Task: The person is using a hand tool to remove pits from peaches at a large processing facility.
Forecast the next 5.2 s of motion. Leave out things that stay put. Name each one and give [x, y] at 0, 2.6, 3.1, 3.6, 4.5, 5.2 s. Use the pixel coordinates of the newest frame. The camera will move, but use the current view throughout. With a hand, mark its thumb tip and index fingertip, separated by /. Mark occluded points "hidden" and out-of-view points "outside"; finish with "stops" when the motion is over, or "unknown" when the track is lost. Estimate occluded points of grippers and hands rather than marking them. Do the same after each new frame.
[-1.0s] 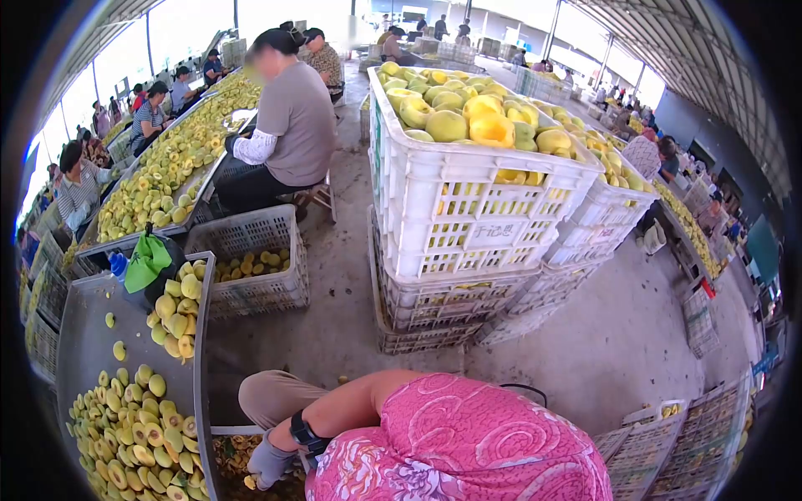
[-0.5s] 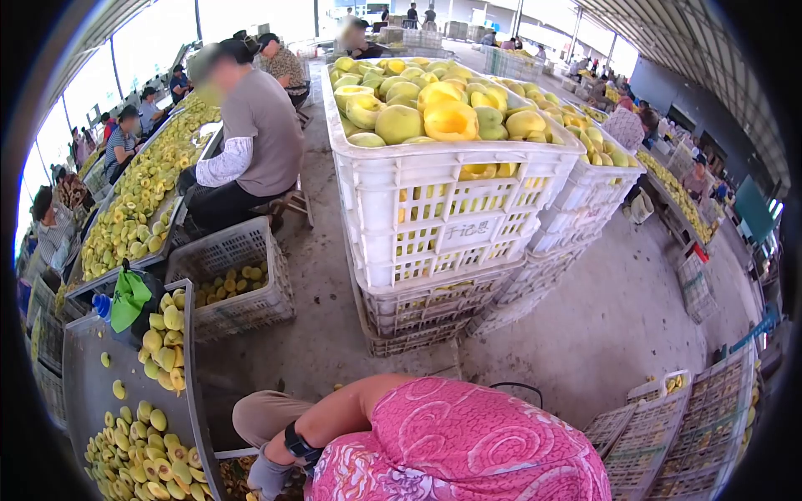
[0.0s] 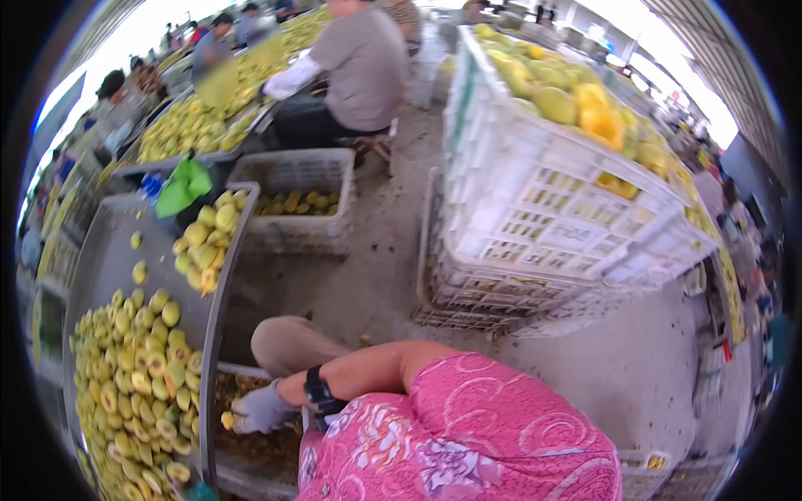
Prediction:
right hand: [243, 452]/[249, 446] [242, 490]/[261, 492] [269, 492]/[288, 497] [277, 491]/[286, 487] outside/[276, 498] outside

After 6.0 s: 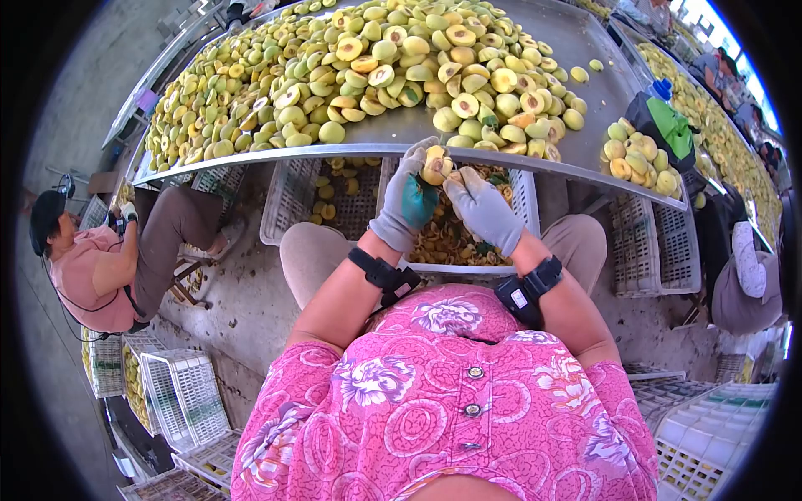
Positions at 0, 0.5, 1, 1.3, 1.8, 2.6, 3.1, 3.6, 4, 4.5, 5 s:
small metal pitting tool: [450, 175] [450, 182] [454, 195] [450, 179] [444, 196] [444, 205] [447, 206] [473, 192] [467, 161] [466, 169] [459, 181]
yellow-green peach half: [435, 165] [441, 171] [444, 190] [444, 165] [443, 179] [439, 185] hidden hidden hidden hidden hidden
yellow-green peach half: [446, 119] [446, 119] [446, 119] [446, 119] [446, 119] [446, 119] [446, 119] [439, 119] [446, 138] [452, 163] [453, 168]
left hand: [421, 150]/[437, 139] [417, 145]/[444, 145] [441, 144]/[463, 169] [432, 140]/[456, 152] [424, 134]/[454, 165] [421, 143]/[451, 170] [424, 125]/[415, 111] [446, 122]/[435, 106] [424, 123]/[440, 114] [437, 150]/[454, 134] [427, 131]/[454, 144]
right hand: [447, 181]/[451, 185] [448, 188]/[452, 185] [451, 205]/[461, 199] [447, 187]/[452, 190] [443, 194]/[441, 214] [456, 195]/[443, 220] [456, 200]/[444, 219] [480, 189]/[466, 209] [469, 169]/[461, 185] [466, 170]/[457, 179] [457, 183]/[451, 196]

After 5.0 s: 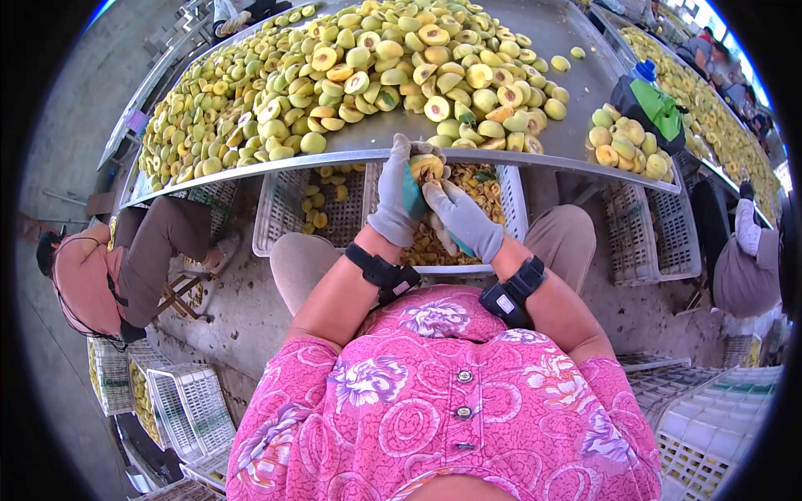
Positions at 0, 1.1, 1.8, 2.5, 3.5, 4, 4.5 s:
small metal pitting tool: [432, 182] [431, 194] [423, 209] [446, 195] [440, 173] [438, 177] [434, 189]
yellow-green peach half: [426, 169] [433, 175] [424, 193] hidden hidden hidden hidden
yellow-green peach half: [440, 142] [440, 142] [440, 142] [440, 142] [415, 149] [427, 172] [430, 174]
left hand: [398, 135]/[426, 146] [408, 131]/[441, 144] [409, 149]/[436, 168] [411, 128]/[412, 123] [404, 139]/[415, 125] [418, 151]/[430, 146] [410, 139]/[434, 158]
right hand: [430, 184]/[426, 197] [436, 192]/[433, 212] [435, 202]/[420, 228] [450, 194]/[437, 209] [444, 179]/[435, 196] [434, 183]/[433, 193] [430, 189]/[429, 205]

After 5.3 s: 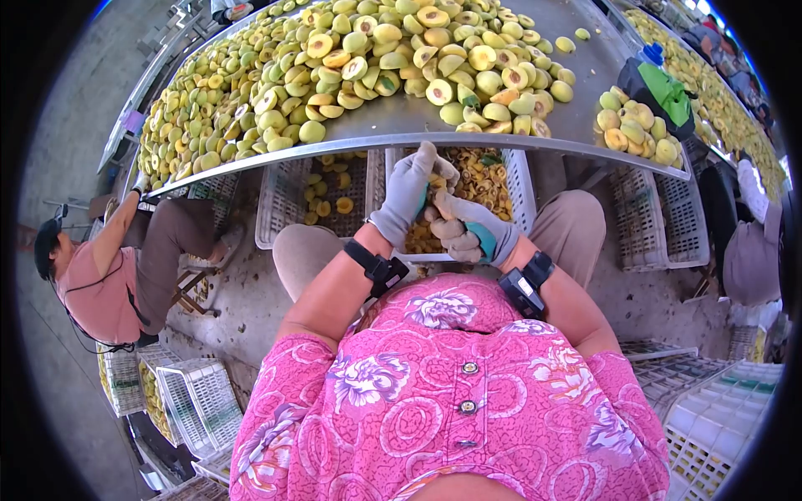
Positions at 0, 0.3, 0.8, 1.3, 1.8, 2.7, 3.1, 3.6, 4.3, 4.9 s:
small metal pitting tool: [434, 197] [432, 201] [448, 197] [456, 188] [463, 156] [448, 171] [448, 188] [431, 183] [434, 201] [443, 195]
yellow-green peach half: [469, 128] [469, 128] [469, 128] [485, 126] [440, 138] [439, 157] [439, 179] [426, 167] [439, 185] hidden
left hand: [428, 142]/[444, 173] [417, 145]/[439, 175] [349, 136]/[344, 135] [494, 127]/[458, 96] [425, 118]/[441, 118] [422, 135]/[440, 134] [440, 146]/[452, 166] [396, 130]/[432, 143] [427, 141]/[450, 181] [439, 110]/[436, 98]
right hand: [443, 190]/[435, 215] [443, 195]/[434, 221] [452, 190]/[438, 209] [464, 184]/[449, 203] [468, 161]/[459, 179] [444, 178]/[450, 176] [444, 200]/[453, 192] [433, 177]/[430, 197] [443, 192]/[433, 219] [452, 186]/[434, 206]

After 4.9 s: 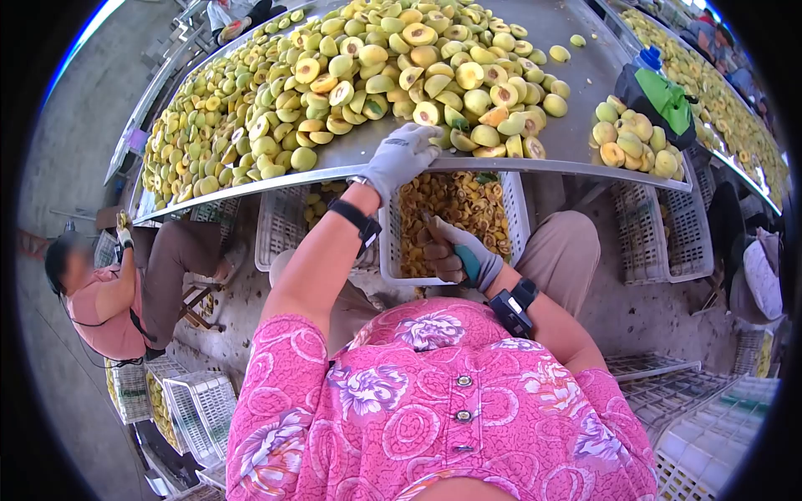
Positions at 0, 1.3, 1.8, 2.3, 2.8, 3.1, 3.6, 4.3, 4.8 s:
small metal pitting tool: [430, 223] [428, 193] [418, 209] [417, 219] [411, 223] [412, 224] [418, 227] [405, 218] [411, 195]
yellow-green peach half: [440, 137] [419, 182] [416, 192] [423, 203] [416, 207] [411, 204] hidden hidden hidden
yellow-green peach half: [303, 159] [303, 159] [303, 159] [303, 159] [303, 159] [303, 159] [302, 158] [350, 151] [402, 185]
left hand: [424, 136]/[422, 123] [409, 169]/[420, 154] [388, 155]/[413, 167] [403, 158]/[428, 185] [389, 165]/[417, 192] [383, 165]/[406, 190] [300, 154]/[287, 154] [326, 141]/[337, 131] [378, 176]/[394, 160]
right hand: [438, 214]/[420, 234] [424, 194]/[427, 207] [413, 212]/[415, 221] [415, 217]/[421, 238] [419, 217]/[411, 244] [423, 214]/[411, 240] [430, 215]/[417, 238] [414, 216]/[409, 237] [408, 204]/[411, 213]

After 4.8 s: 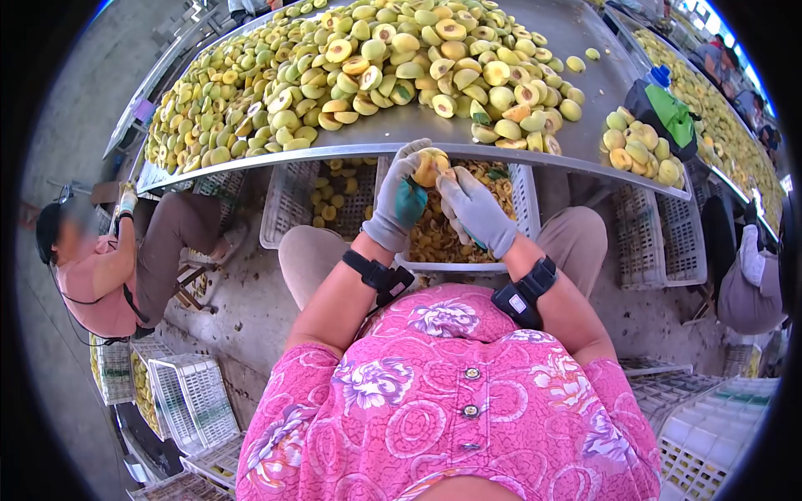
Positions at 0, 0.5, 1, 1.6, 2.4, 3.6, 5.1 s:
small metal pitting tool: [445, 173] [444, 186] [445, 188] [446, 193] [446, 205] [441, 217] [438, 221]
yellow-green peach half: [430, 167] [438, 173] [446, 172] [449, 176] [448, 190] [449, 205] [445, 208]
left hand: [411, 153]/[426, 140] [418, 140]/[442, 150] [419, 133]/[449, 153] [434, 139]/[453, 160] [453, 154]/[462, 176] [451, 160]/[461, 191] [457, 181]/[455, 206]
right hand: [442, 180]/[443, 190] [440, 186]/[436, 193] [443, 186]/[439, 200] [445, 191]/[439, 208] [450, 196]/[442, 223] [448, 207]/[443, 233] [444, 215]/[438, 240]

